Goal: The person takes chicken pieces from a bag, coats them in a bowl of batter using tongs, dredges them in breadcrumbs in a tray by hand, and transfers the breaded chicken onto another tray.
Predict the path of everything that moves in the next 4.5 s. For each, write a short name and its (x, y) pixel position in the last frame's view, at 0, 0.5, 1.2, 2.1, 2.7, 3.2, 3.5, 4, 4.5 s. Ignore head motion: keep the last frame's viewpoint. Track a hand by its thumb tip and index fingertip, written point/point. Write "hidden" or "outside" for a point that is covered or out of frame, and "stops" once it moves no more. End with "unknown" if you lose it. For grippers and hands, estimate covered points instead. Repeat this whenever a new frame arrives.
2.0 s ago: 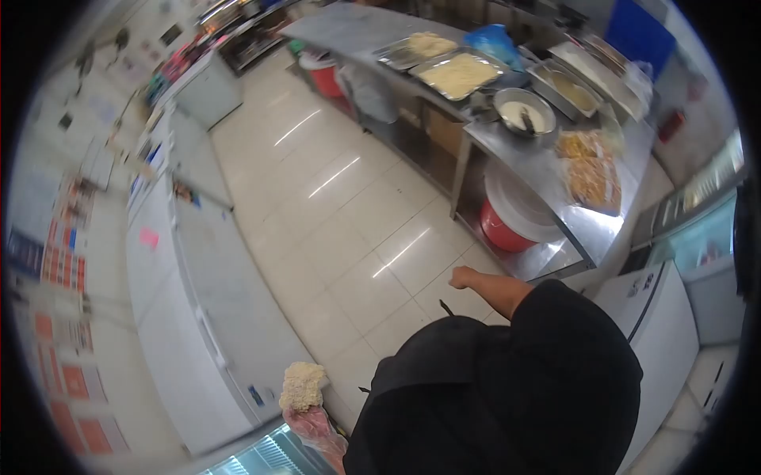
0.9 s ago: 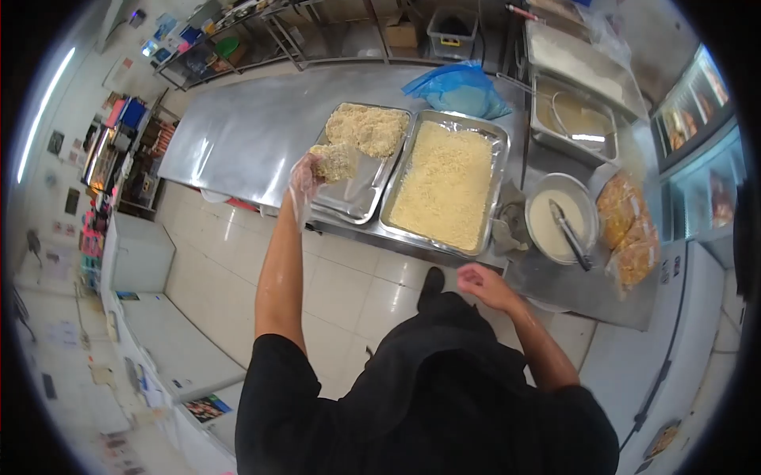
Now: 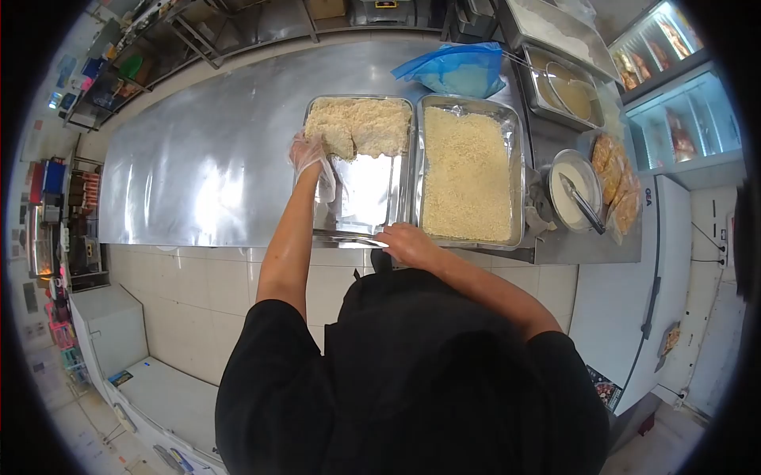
breaded chicken piece: (334, 141) (321, 134) (310, 123) stops
steel bowl of batter: (575, 191) (575, 191) (575, 191) (575, 191) (575, 191) (566, 176) stops
metal tongs: (581, 203) (581, 203) (581, 203) (573, 194) (575, 190) (597, 173) (592, 207) (586, 193) (585, 182)
left hand: (317, 136)/(304, 132) (339, 131)/(306, 133) (361, 127)/(350, 130) (465, 134)/(434, 147) (515, 144)/(502, 143) (551, 164)/(544, 161) (546, 162)/(539, 159) (538, 163)/(533, 160) (547, 161)/(541, 162)
right hand: (387, 251)/(382, 241) (382, 248)/(376, 243) (516, 236)/(520, 236) (594, 210)/(595, 200) (597, 205)/(594, 190) (617, 181)/(616, 179) (610, 214)/(612, 218) (606, 208)/(603, 205) (605, 198)/(598, 193)

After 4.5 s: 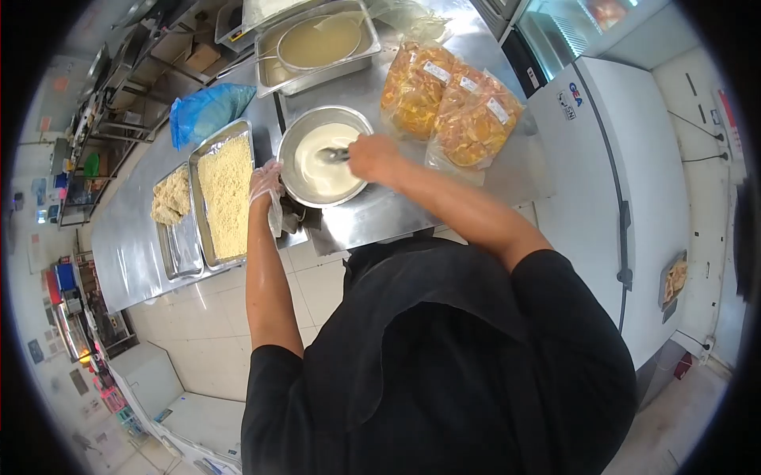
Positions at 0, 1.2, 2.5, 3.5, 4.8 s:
clear plastic bag of marinated chicken: (473, 128) (473, 128) (490, 128) (468, 156) (452, 147)
left hand: (281, 163)/(285, 164) (275, 154)/(274, 156) (510, 87)/(494, 78) (499, 112)/(491, 107) (467, 112)/(449, 105)
right hand: (360, 162)/(359, 158) (356, 150)/(357, 141) (550, 92)/(544, 86) (478, 125)/(475, 109) (478, 101)/(478, 92)

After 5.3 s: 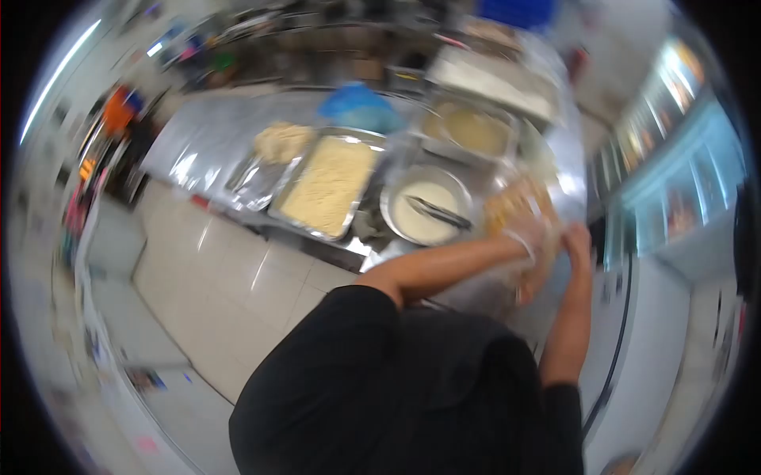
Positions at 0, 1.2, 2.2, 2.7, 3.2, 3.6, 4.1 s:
steel bowl of batter: (427, 207) (427, 207) (427, 207) (377, 213) (212, 241) (162, 241) (124, 227)
metal tongs: (438, 213) (438, 213) (446, 209) (385, 198) (203, 234) (154, 217) (125, 210)
clear plastic bag of marinated chicken: (533, 267) (527, 259) (522, 230) (522, 230) (522, 230) hidden hidden
left hand: (539, 241)/(535, 233) (547, 215)/(546, 210) (408, 229)/(412, 237) (335, 234)/(340, 243) (194, 267)/(201, 273) (156, 269)/(160, 270) (120, 246)/(123, 246)
right hand: (566, 230)/(565, 233) (533, 241)/(538, 249) (457, 219)/(463, 211) (394, 209)/(407, 193) (199, 234)/(195, 223) (146, 206)/(148, 204) (115, 201)/(118, 199)

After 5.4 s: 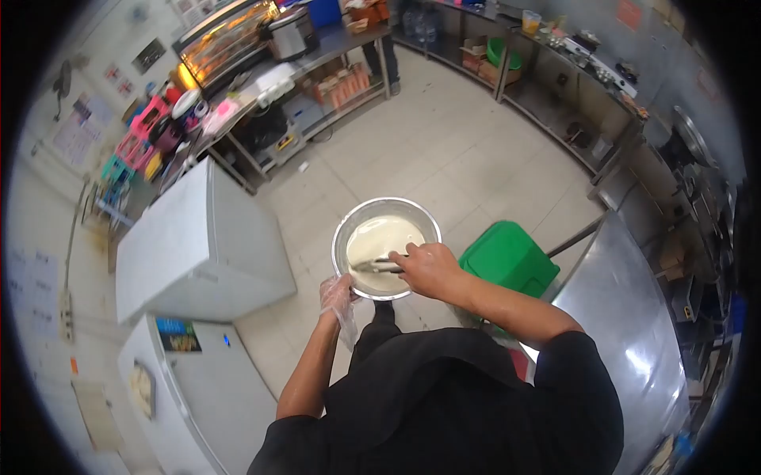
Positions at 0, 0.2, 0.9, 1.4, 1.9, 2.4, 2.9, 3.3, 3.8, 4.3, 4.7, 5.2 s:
steel bowl of batter: (386, 248) (386, 182) (426, 57) (436, 21) outside outside outside outside outside outside outside outside
metal tongs: (380, 265) (407, 200) (426, 123) (454, 70) (446, 37) outside outside outside outside outside outside outside
left hand: (350, 276)/(355, 279) (349, 198)/(353, 204) (405, 59)/(405, 63) (421, 22)/(421, 25) outside/(427, 1) outside outside outside outside outside outside outside
right hand: (403, 275)/(397, 254) (403, 173)/(407, 158) (436, 53)/(435, 48) (447, 15)/(450, 16) outside outside outside outside outside outside outside outside

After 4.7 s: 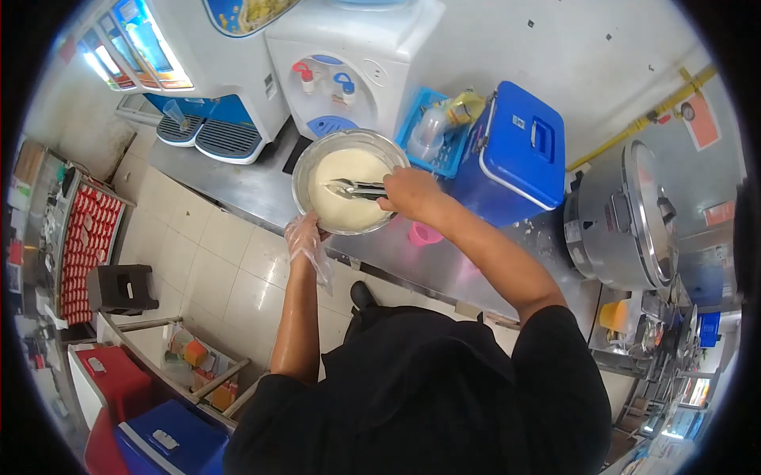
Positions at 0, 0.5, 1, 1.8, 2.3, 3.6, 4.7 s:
steel bowl of batter: (351, 182) (428, 214) (479, 315) outside outside outside outside
metal tongs: (361, 190) (430, 221) (429, 259) outside outside outside outside
left hand: (316, 212)/(321, 214) (389, 247)/(392, 248) (452, 348)/(453, 346) outside outside outside outside
right hand: (382, 206)/(396, 192) (486, 251)/(487, 236) (508, 316)/(493, 311) outside outside outside outside

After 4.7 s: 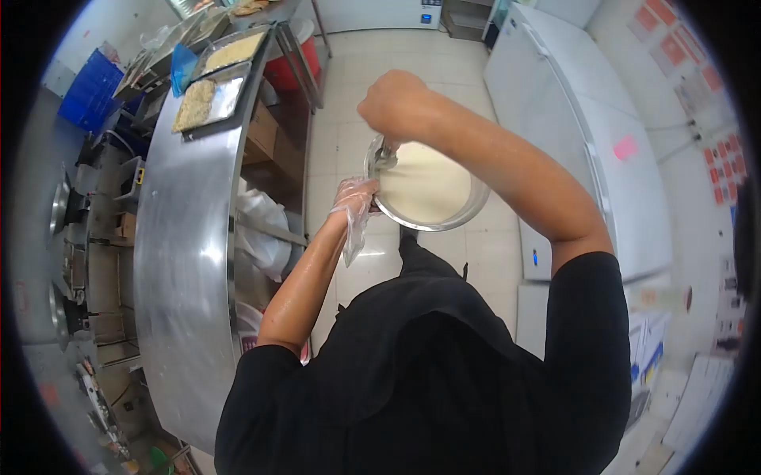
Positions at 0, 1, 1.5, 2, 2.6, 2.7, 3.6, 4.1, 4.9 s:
steel bowl of batter: (428, 178) outside outside outside outside stops
metal tongs: (385, 152) outside outside outside outside outside (265, 4) outside (273, 2)
grey cloth: hidden (264, 25) (264, 25) (264, 25) (264, 25) (264, 25) (264, 25) (264, 25) (247, 19)
left hand: (381, 188)/(377, 192) (333, 5)/(336, 8) outside outside (271, 10)/(276, 13) (270, 13)/(275, 15) (274, 12)/(279, 14) (281, 13)/(283, 17) (248, 19)/(242, 25)
right hand: (396, 144)/(393, 123) outside outside outside outside outside outside/(266, 1) outside outside

